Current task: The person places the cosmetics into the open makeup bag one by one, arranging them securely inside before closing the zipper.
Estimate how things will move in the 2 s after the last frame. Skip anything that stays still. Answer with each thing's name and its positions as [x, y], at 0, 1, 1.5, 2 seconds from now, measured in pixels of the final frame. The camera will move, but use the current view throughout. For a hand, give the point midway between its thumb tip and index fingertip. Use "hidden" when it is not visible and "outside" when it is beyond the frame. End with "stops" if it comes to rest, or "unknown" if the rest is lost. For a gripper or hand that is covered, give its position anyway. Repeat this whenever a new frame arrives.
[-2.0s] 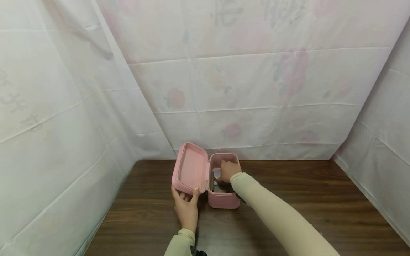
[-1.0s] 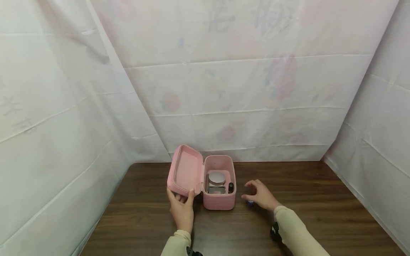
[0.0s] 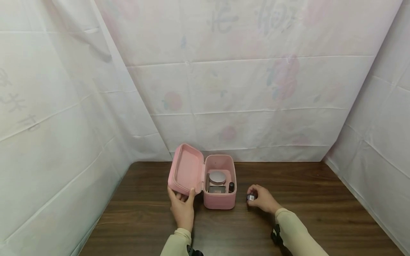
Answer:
small purple jar: [251, 198] [245, 173] [235, 166] [227, 170]
right hand: [243, 201] [237, 176] [227, 167] [220, 171]

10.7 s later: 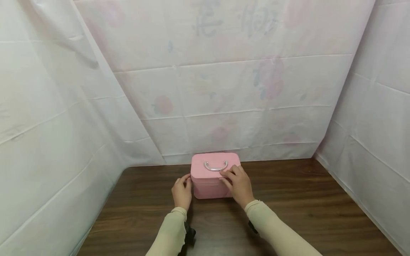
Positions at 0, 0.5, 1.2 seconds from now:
left hand: [184, 177] [185, 181] [208, 190]

